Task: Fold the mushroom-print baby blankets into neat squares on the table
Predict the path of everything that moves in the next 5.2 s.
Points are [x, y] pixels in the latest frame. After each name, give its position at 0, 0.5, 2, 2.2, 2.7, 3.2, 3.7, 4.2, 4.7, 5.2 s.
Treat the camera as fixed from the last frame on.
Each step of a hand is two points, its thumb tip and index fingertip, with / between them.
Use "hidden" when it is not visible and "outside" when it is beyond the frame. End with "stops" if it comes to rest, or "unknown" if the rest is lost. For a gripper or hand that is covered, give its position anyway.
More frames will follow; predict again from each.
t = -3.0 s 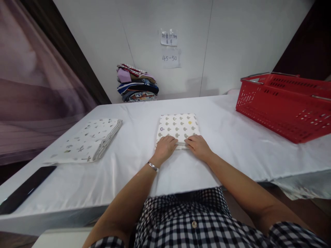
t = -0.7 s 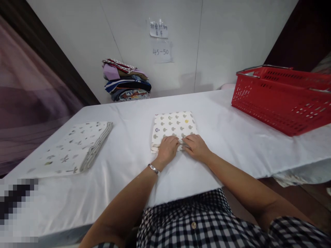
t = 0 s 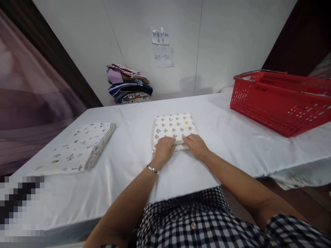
left hand: [175, 144]/[176, 141] [173, 143]/[174, 140] [169, 147]/[173, 145] [169, 147]/[173, 146] [178, 145]/[179, 140] [178, 150]/[182, 142] stops
right hand: [186, 142]/[183, 141] [185, 142]/[183, 141] [185, 144]/[182, 144] [185, 144]/[182, 144] [184, 145]/[180, 144] [185, 144]/[180, 142] [169, 127]/[170, 121] [154, 129]/[154, 123] [166, 125]/[165, 119] [187, 122]/[186, 124]

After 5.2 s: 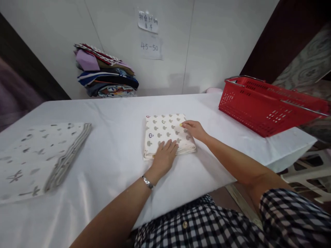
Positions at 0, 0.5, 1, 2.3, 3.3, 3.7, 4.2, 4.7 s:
left hand: [174, 154]/[179, 146] [178, 156]/[180, 145] [181, 153]/[181, 145] [189, 149]/[191, 147] [191, 149]/[193, 148] [191, 149]/[192, 148] [190, 150]/[193, 146] [187, 150]/[191, 143]
right hand: [183, 124]/[181, 126] [195, 149]/[192, 144] [195, 147]/[191, 143] [196, 148]/[193, 144] [196, 148]/[193, 145] stops

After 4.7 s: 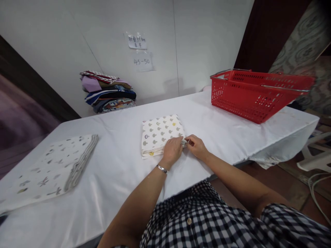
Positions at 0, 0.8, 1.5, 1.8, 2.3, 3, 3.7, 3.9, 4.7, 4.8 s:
left hand: [180, 145]/[183, 138] [181, 145]/[183, 139] [181, 144]/[181, 143] [172, 146]/[175, 144] [144, 155]/[148, 151] [159, 142]/[159, 137] [158, 144]/[158, 138] [157, 138]/[156, 134] [148, 133]/[145, 132] [147, 135]/[143, 135]
right hand: [188, 144]/[184, 142] [188, 143]/[184, 141] [187, 143]/[182, 141] [188, 144]/[183, 142] [187, 145]/[183, 142] [187, 145]/[182, 143] [167, 132]/[169, 125] [167, 132]/[169, 125] [178, 132]/[178, 127] [180, 134]/[180, 129]

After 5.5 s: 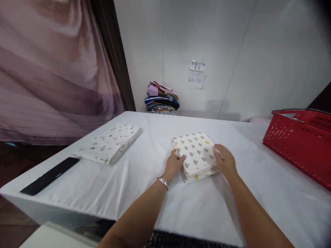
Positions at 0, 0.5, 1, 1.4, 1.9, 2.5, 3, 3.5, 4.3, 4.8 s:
left hand: [184, 156]/[177, 150] [181, 153]/[180, 156] [183, 154]/[182, 160] [184, 154]/[182, 162] [181, 154]/[182, 155] [181, 152]/[181, 155] [182, 153]/[181, 155] [180, 146]/[179, 148] [175, 144]/[177, 139] [176, 144]/[176, 139]
right hand: [214, 153]/[212, 148] [192, 168]/[190, 160] [190, 174]/[185, 162] [200, 166]/[191, 160] [202, 165]/[195, 157] [196, 171]/[186, 168] [195, 172]/[185, 167] [197, 172]/[187, 162] [200, 168]/[193, 163] [185, 159]/[182, 155]

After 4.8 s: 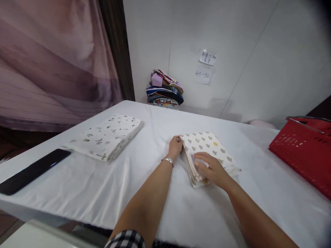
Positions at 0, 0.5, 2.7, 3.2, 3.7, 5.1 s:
right hand: [196, 163]/[192, 157] [183, 150]/[183, 140] [200, 140]/[200, 136] [200, 140]/[201, 136] [199, 140]/[201, 136] [202, 137]/[202, 135]

